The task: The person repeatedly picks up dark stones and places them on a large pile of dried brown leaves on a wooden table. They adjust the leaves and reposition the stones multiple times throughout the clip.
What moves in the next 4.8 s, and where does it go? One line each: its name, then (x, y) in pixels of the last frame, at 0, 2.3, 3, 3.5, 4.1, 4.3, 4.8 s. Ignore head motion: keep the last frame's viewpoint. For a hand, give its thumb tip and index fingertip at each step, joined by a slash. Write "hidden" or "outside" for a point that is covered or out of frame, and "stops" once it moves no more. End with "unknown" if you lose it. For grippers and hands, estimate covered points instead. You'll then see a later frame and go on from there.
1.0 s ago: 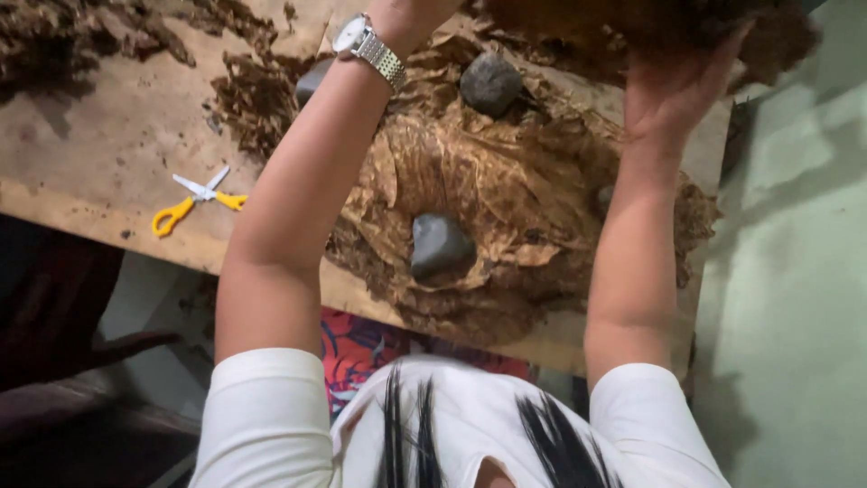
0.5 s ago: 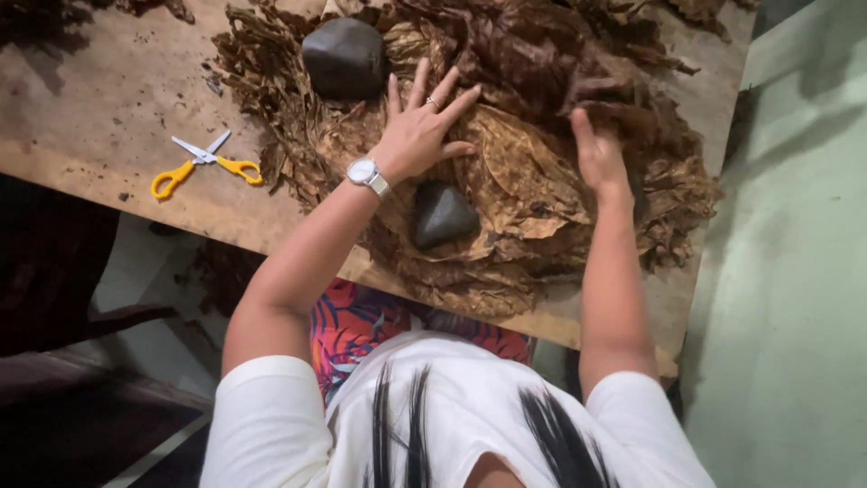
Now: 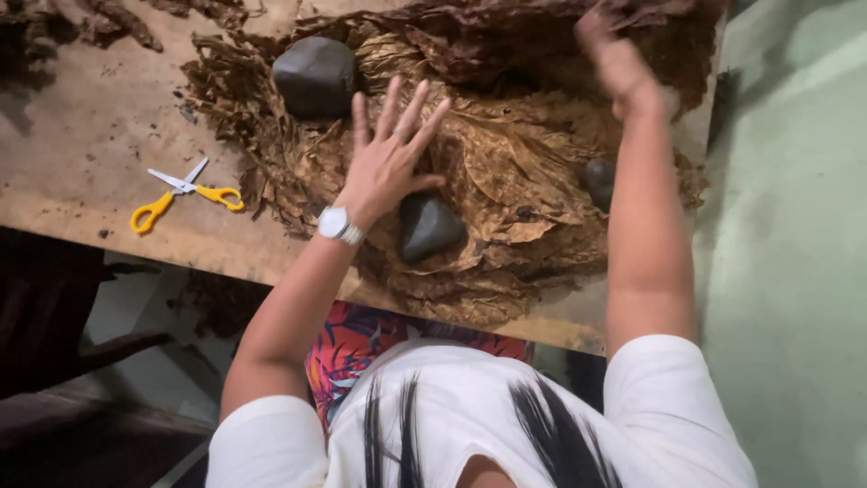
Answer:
large golden-brown dried leaf: hidden hidden (503, 190) (459, 187) (473, 194) (464, 189) (441, 200)
left hand: (442, 185)/(438, 107) (413, 195)/(402, 139) (404, 194)/(393, 144) (398, 188)/(386, 137) (394, 169)/(383, 132) (388, 157)/(377, 154) (362, 189)/(340, 126)

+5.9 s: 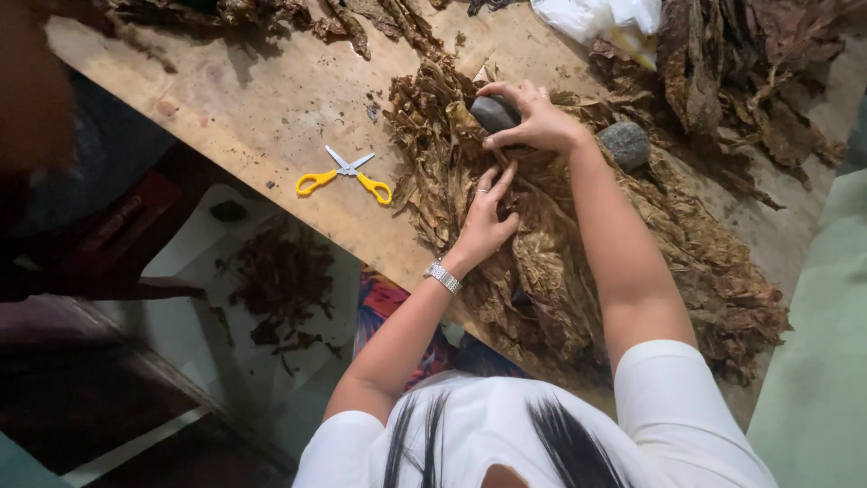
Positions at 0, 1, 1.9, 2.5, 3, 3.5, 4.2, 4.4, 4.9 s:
large dark blocky stone: (494, 115) (534, 117) (503, 143) stops
large golden-brown dried leaf: (569, 251) (575, 249) (599, 225) stops
left hand: (515, 216)/(516, 163) (495, 161)/(477, 103) (449, 192)/(457, 163) (550, 245)/(578, 218) (554, 242)/(575, 213) (532, 230)/(602, 222) (540, 234)/(570, 215) (536, 233)/(562, 211) (511, 269)/(549, 238)
right hand: (487, 147)/(478, 98) (517, 131)/(533, 74) (596, 165)/(604, 136) (569, 305)/(566, 289) (565, 297)/(563, 278) (542, 296)/(556, 265) (544, 284)/(549, 260) (540, 285)/(541, 263) (580, 284)/(584, 276)

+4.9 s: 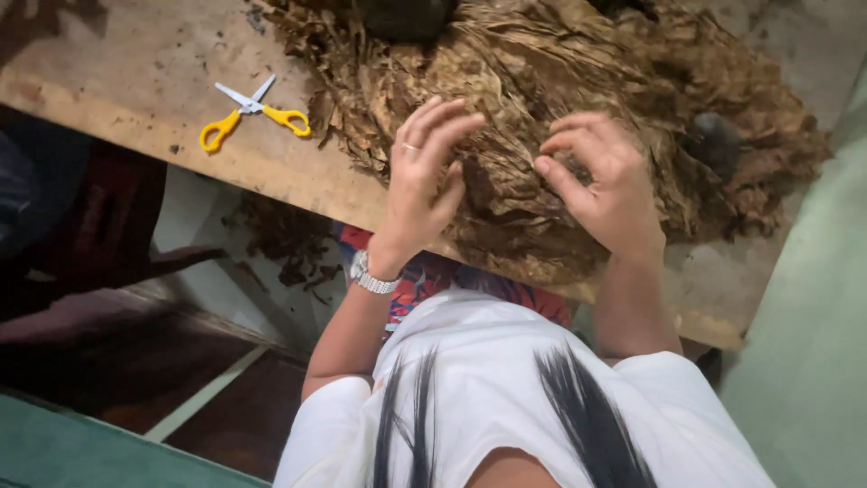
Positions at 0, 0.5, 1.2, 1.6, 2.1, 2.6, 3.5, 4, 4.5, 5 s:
dark triangular stone: hidden (505, 176) (505, 176) (505, 176) (497, 166) (523, 202) (619, 200) (491, 165) (499, 175) (499, 175)
large golden-brown dried leaf: (562, 88) (585, 90) (622, 63) (595, 84) (602, 74) (584, 87) (558, 99) (600, 80) (618, 91) (612, 86)
left hand: (454, 176)/(482, 128) (457, 101)/(463, 86) (467, 146)/(472, 137) (501, 107)/(497, 93) (517, 64)/(510, 46) (475, 154)/(482, 140) (437, 205)/(449, 197) (415, 211)/(433, 200) (520, 243)/(523, 220) (633, 185)/(635, 173)
right hand: (533, 176)/(536, 165) (561, 232)/(533, 183) (759, 63)/(760, 56) (626, 195)/(636, 184) (468, 203)/(469, 155) (507, 227)/(507, 175) (614, 230)/(632, 156) (451, 205)/(461, 159) (701, 180)/(702, 169) (718, 149)/(786, 121)

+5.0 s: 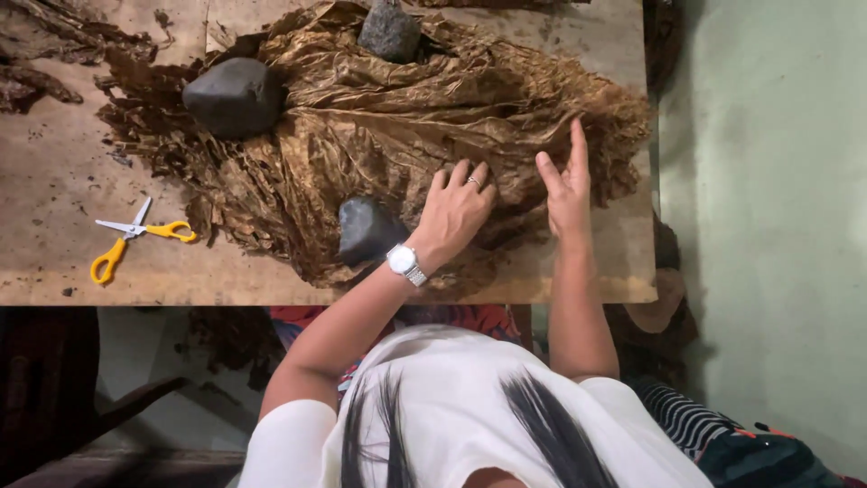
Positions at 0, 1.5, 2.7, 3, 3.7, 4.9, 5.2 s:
small dark oval stone: hidden hidden hidden hidden hidden (617, 119) (545, 114)
large golden-brown dried leaf: (433, 129) (435, 126) (433, 128) (421, 132) (427, 133) (406, 136) (406, 136)
left hand: (492, 199)/(488, 188) (520, 204)/(535, 155) (521, 206)/(543, 159) (517, 207)/(539, 156) (570, 172)/(544, 108) (542, 181)/(551, 156) (516, 152)/(517, 139)
right hand: (543, 150)/(581, 114) (591, 139)/(629, 98) (544, 31)/outside (570, 117)/(579, 141) (577, 91)/(589, 87) (582, 125)/(628, 90) (533, 130)/(555, 91)

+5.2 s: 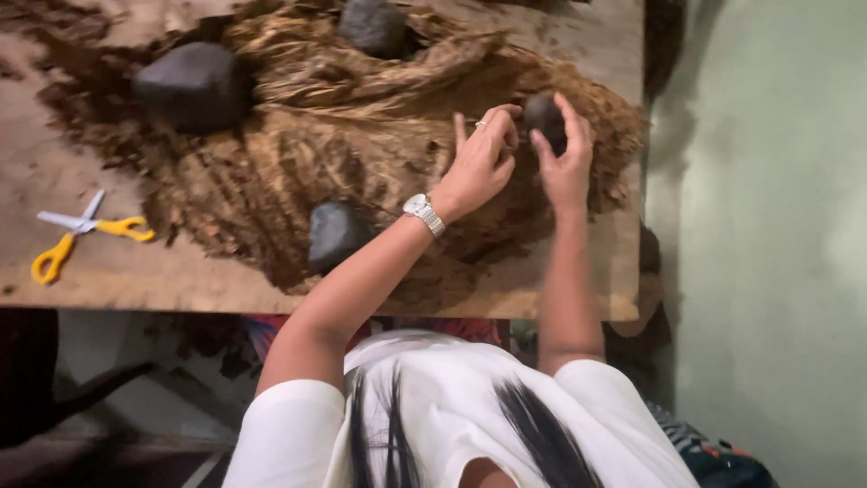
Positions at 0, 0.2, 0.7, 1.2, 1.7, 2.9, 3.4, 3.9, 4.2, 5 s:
small dark oval stone: (545, 123) (532, 137) (539, 142) stops
large golden-brown dried leaf: (393, 125) (393, 125) (393, 125) (407, 173) (412, 171) (365, 164) (363, 150) (368, 142) (377, 137) (377, 137)
left hand: (511, 162)/(514, 149) (464, 188)/(476, 176) (351, 264)/(354, 249) (389, 264)/(392, 254) (377, 294)/(382, 280) (198, 235)/(186, 219) (190, 229)/(181, 215) (221, 222)/(215, 201) (204, 214)/(204, 198) (279, 119)/(280, 97)
right hand: (530, 139)/(557, 101) (519, 149)/(543, 106) (451, 235)/(445, 223) (457, 240)/(450, 230) (449, 265)/(452, 252) (302, 307)/(286, 285) (258, 309)/(235, 263) (254, 326)/(228, 268) (273, 353)/(260, 270) (387, 175)/(399, 120)

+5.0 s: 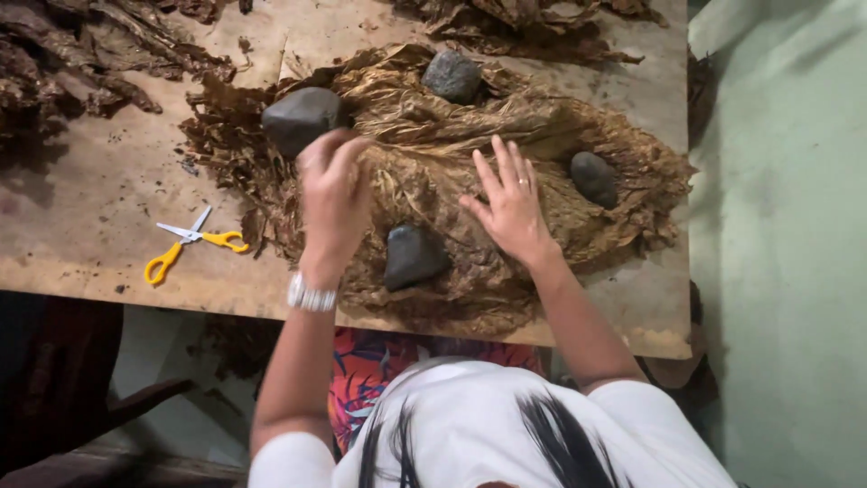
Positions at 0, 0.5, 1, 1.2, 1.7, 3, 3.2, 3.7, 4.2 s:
round speckled grey stone: (452, 76) (456, 73) (448, 72) (464, 43) (496, 103) (461, 86) stops
left hand: (380, 150)/(385, 131) (420, 119)/(421, 81) (414, 112)/(426, 108) (416, 92)/(421, 92) (391, 43)/(410, 38) (341, 88)/(347, 81) (345, 88)/(346, 81) (276, 53)/(273, 42) (274, 75)/(279, 75)
right hand: (460, 202)/(474, 155) (463, 79)/(472, 45) (438, 93)/(446, 48) (460, 59)/(475, 9) (480, 124)/(499, 78) (306, 161)/(305, 113) (317, 155)/(292, 111) (332, 165)/(286, 129) (353, 79)/(368, 45)

